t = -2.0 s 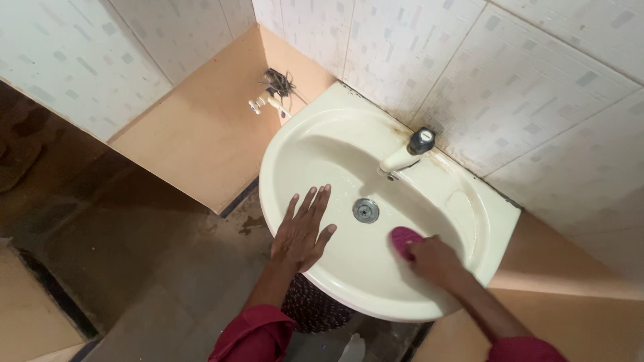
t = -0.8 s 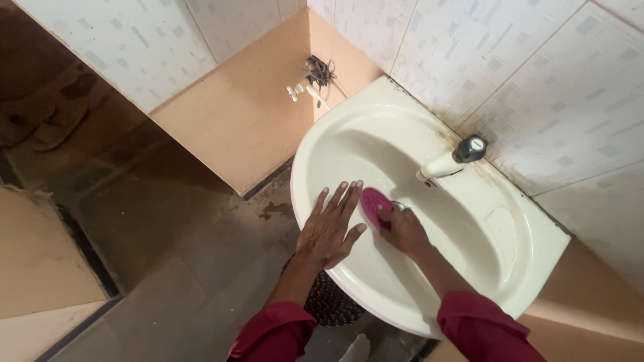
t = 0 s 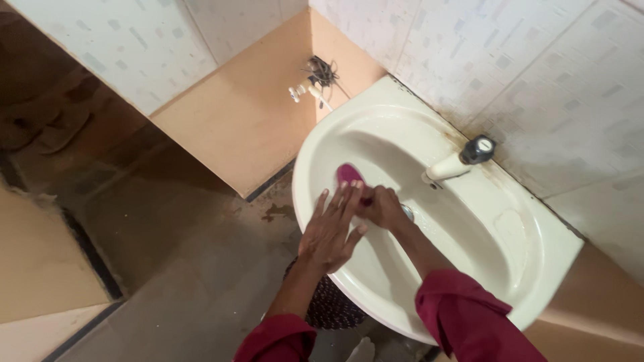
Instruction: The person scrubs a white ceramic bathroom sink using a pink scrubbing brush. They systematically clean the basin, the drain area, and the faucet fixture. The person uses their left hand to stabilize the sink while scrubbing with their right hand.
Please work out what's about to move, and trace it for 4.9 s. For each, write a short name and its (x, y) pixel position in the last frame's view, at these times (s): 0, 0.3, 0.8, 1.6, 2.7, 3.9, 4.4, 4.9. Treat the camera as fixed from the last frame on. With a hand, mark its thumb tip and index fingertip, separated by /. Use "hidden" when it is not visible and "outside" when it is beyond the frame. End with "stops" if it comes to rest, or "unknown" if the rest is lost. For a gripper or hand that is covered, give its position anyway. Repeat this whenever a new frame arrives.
pink scrubbing brush: (353, 183) (430, 291) (387, 267) (422, 284) (434, 287) (382, 261) (419, 282) (398, 252)
left hand: (366, 225)/(356, 185) (360, 221)/(344, 180) (348, 212)/(331, 175) (358, 222)/(341, 185) (358, 221)/(342, 183) (344, 199)/(335, 164) (347, 203)/(338, 166) (358, 200)/(346, 162)
right hand: (354, 213)/(356, 209) (439, 309)/(426, 288) (403, 282)/(402, 279) (436, 302)/(424, 282) (440, 302)/(431, 284) (385, 274)/(388, 269) (424, 291)/(419, 277) (406, 274)/(407, 255)

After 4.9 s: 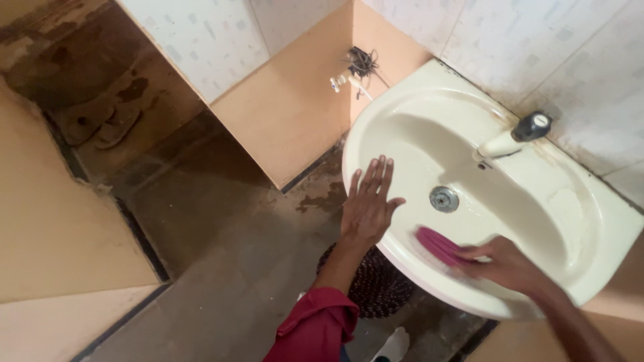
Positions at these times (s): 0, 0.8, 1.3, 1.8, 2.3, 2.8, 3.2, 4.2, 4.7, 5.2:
pink scrubbing brush: (444, 250) (394, 207) (398, 219) (409, 227) (384, 174) (387, 163) (383, 150) (388, 139) (373, 156) (401, 152)
left hand: (404, 197)/(390, 161) (376, 149)/(356, 124) (361, 145)/(341, 122) (364, 141)/(340, 122) (364, 139)/(335, 124) (363, 139)/(335, 122) (363, 137)/(335, 121) (360, 141)/(331, 122) (355, 139)/(325, 120) (353, 140)/(326, 122)
right hand: (454, 272)/(452, 253) (401, 226)/(404, 219) (405, 236)/(403, 227) (416, 246)/(413, 234) (380, 191)/(384, 180) (384, 186)/(389, 171) (378, 164)/(392, 143) (381, 159)/(385, 130) (370, 167)/(375, 134) (393, 170)/(396, 141)

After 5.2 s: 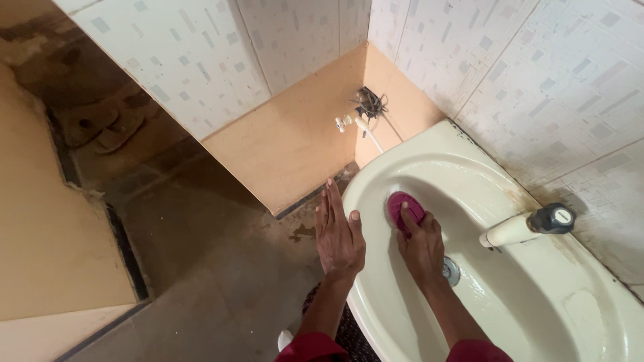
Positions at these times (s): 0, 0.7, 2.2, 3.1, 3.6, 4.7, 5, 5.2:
pink scrubbing brush: (408, 214) (392, 226) (419, 279) (462, 353) (420, 329) (408, 328) outside (397, 318)
left hand: (355, 208)/(329, 181) (355, 209)/(330, 184) (344, 207)/(327, 184) (343, 249)/(311, 232) (326, 253)/(303, 245) (327, 255)/(303, 245) (327, 253)/(305, 244) (328, 252)/(306, 241)
right hand: (397, 231)/(403, 202) (381, 237)/(391, 221) (403, 285)/(404, 280) (447, 361)/(442, 341) (417, 339)/(418, 325) (415, 348)/(413, 331) outside (406, 340)/(404, 321)

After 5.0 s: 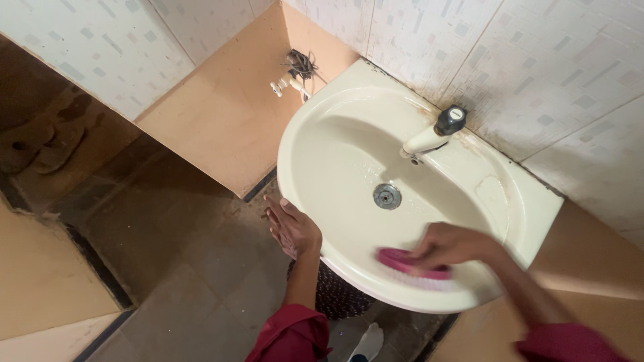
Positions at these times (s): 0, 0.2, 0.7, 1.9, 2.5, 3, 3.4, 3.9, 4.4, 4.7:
pink scrubbing brush: (414, 266) (357, 239) (365, 244) (375, 210) (365, 182) (402, 227) (371, 215) (378, 238) (426, 259) (411, 257)
left hand: (282, 198)/(264, 197) (283, 197)/(265, 195) (287, 196)/(269, 194) (325, 185)/(302, 160) (323, 183)/(300, 159) (323, 185)/(299, 159) (321, 185)/(294, 160) (308, 183)/(271, 167) (301, 186)/(272, 171) (313, 191)/(277, 181)
right hand: (415, 270)/(411, 264) (366, 253)/(365, 241) (370, 255)/(373, 245) (378, 218)/(381, 217) (367, 200)/(367, 193) (407, 242)/(406, 229) (371, 230)/(376, 220) (380, 251)/(391, 241) (426, 267)/(428, 256) (405, 261)/(412, 250)

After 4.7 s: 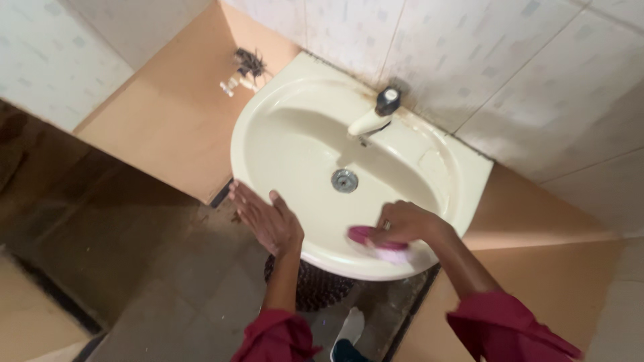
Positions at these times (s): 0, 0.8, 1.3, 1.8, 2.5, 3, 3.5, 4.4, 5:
pink scrubbing brush: (377, 240) (329, 232) (355, 239) (366, 241) (455, 223) (466, 228) (397, 255) (392, 250) (451, 237)
left hand: (273, 187)/(237, 181) (273, 190)/(245, 180) (271, 191)/(245, 180) (271, 193)/(246, 179) (273, 191)/(250, 178) (346, 234)/(330, 203) (328, 250)/(314, 216) (299, 263)/(316, 229) (302, 269)/(312, 232)
right hand: (372, 245)/(378, 234) (338, 239)/(341, 235) (360, 246)/(361, 237) (367, 248)/(370, 239) (449, 248)/(460, 225) (452, 251)/(464, 234) (391, 278)/(399, 259) (376, 268)/(381, 254) (428, 258)/(445, 246)

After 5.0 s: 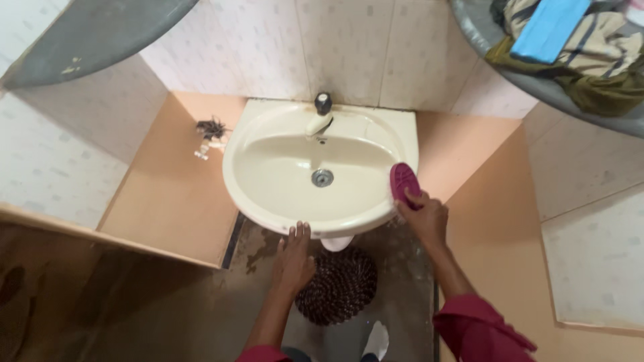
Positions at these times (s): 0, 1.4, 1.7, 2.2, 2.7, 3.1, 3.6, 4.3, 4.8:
pink scrubbing brush: (406, 186) (397, 204) (380, 226) (413, 212) (373, 236) (339, 238) (329, 239) (300, 233) (298, 252)
left hand: (307, 262)/(304, 228) (270, 241)/(288, 214) (271, 245)/(289, 216) (267, 247)/(290, 218) (273, 243)/(292, 217) (266, 234)/(292, 220) (264, 225)/(290, 216) (255, 223)/(283, 211) (248, 214)/(276, 201)
right hand: (396, 208)/(405, 195) (387, 207)/(415, 199) (368, 229)/(398, 224) (410, 215)/(430, 209) (360, 234)/(386, 239) (327, 239)/(348, 238) (315, 240)/(334, 232) (285, 238)/(303, 229) (291, 252)/(315, 263)

